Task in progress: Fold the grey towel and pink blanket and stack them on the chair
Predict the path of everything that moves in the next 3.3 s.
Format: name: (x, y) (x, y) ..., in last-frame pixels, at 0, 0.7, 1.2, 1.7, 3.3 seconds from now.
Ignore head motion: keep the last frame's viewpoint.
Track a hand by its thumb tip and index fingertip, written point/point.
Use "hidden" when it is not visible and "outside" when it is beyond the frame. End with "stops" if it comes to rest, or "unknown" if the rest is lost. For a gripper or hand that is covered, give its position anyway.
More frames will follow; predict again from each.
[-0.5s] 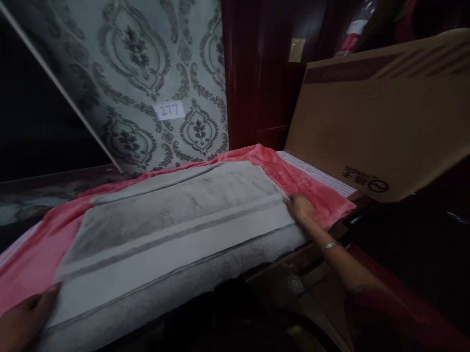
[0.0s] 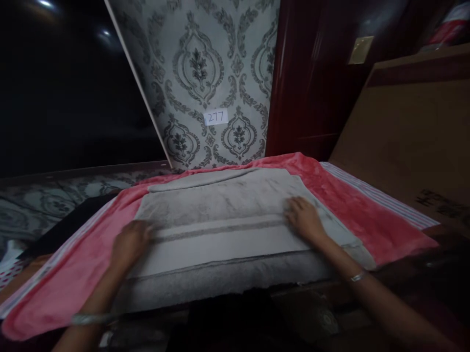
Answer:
left hand: (153, 225)/(152, 224) (206, 214)/(206, 204) (158, 204)/(155, 200) (167, 198)/(165, 194) (131, 263)/(123, 254)
right hand: (286, 213)/(285, 202) (241, 208)/(237, 198) unknown

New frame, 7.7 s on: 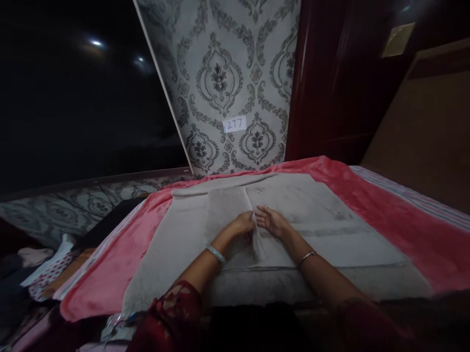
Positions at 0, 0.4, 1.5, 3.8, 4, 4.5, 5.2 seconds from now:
grey towel: (273, 220) (273, 219) (267, 220) (262, 221) stops
left hand: (253, 222)/(256, 212) (227, 216)/(229, 210) (215, 231)/(206, 219) unknown
right hand: (259, 207)/(256, 208) (252, 212)/(252, 207) (249, 199)/(253, 189) (240, 225)/(238, 209) (216, 232)/(210, 218) (220, 206)/(215, 198) (221, 234)/(213, 220)

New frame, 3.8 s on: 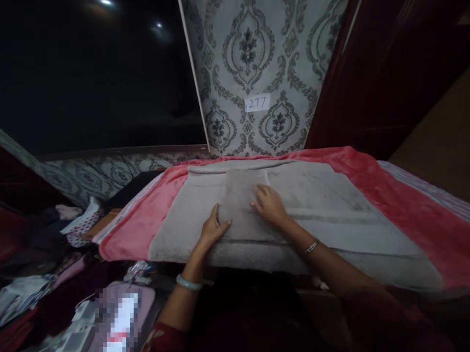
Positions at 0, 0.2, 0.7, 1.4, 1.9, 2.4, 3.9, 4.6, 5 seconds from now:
right hand: (253, 202)/(251, 188) (229, 206)/(224, 193) (232, 185)/(228, 177) (233, 209)/(226, 196) (244, 216)/(235, 201) (246, 228)/(233, 211) (263, 228)/(250, 226) (253, 190)/(249, 182) (228, 186)/(225, 176)

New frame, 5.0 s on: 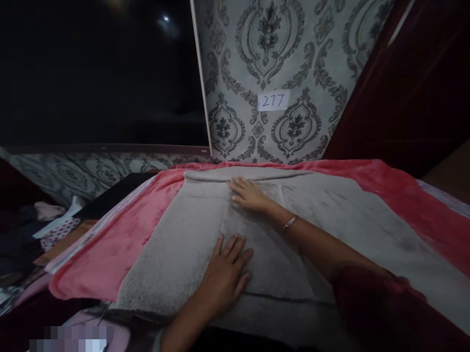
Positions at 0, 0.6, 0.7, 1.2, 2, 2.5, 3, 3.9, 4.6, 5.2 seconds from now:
grey towel: (292, 231) (292, 231) (292, 231) (292, 231) (292, 231) (292, 231) (303, 222) (301, 225) (292, 227) (292, 225)
left hand: (245, 274)/(254, 251) (222, 262)/(225, 243) (213, 256)/(214, 237) (242, 235)/(242, 218) (277, 212)/(275, 197) (277, 211)/(275, 197) unknown
right hand: (232, 200)/(228, 187) (219, 256)/(212, 232) (219, 298)/(206, 261) (255, 284)/(247, 251) (466, 269)/(461, 251) outside/(468, 272) outside outside/(445, 250) (260, 262)/(243, 252) (282, 270)/(259, 249)

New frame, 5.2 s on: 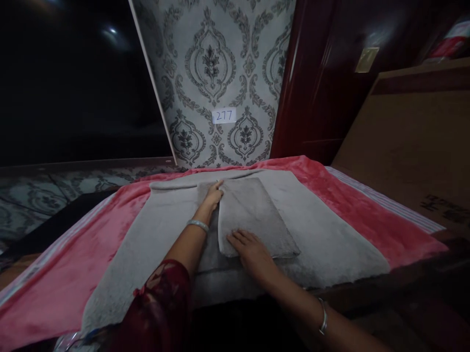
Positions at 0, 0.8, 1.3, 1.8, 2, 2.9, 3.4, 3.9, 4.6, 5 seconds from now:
grey towel: (251, 215) (239, 219) (237, 220) stops
left hand: (225, 193)/(223, 179) (207, 198)/(209, 189) (202, 195)/(203, 184) (204, 184)/(200, 180) (204, 187)/(203, 184) unknown
right hand: (242, 248)/(225, 237) (214, 258)/(202, 248) (211, 258)/(198, 247) (204, 268)/(196, 254) (205, 269)/(196, 255) (206, 262)/(195, 254) (232, 216)/(226, 205) (231, 226)/(225, 213) (235, 190)/(232, 184) (235, 192)/(232, 185)

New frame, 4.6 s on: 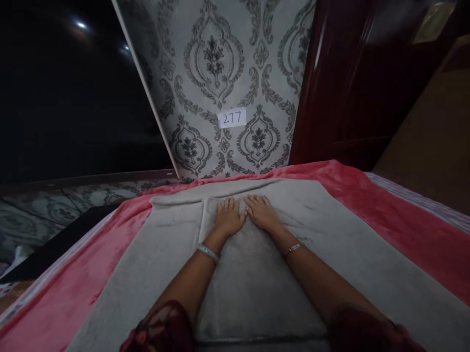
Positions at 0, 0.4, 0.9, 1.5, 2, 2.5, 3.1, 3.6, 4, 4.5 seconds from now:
left hand: (246, 210)/(239, 199) (231, 209)/(221, 199) (251, 220)/(249, 208) outside/(321, 349) (305, 289)/(309, 257) (307, 330)/(321, 314) (258, 300)/(267, 264) (243, 235)/(240, 211) (229, 216)/(219, 205) (247, 205)/(243, 195)
right hand: (248, 206)/(244, 197) (247, 208)/(244, 198) (258, 199)/(248, 194) (258, 206)/(248, 202) (261, 203)/(250, 198) (259, 201)/(248, 194) (245, 212)/(236, 205) (242, 210)/(235, 197) (238, 219)/(232, 207) (260, 202)/(251, 195)

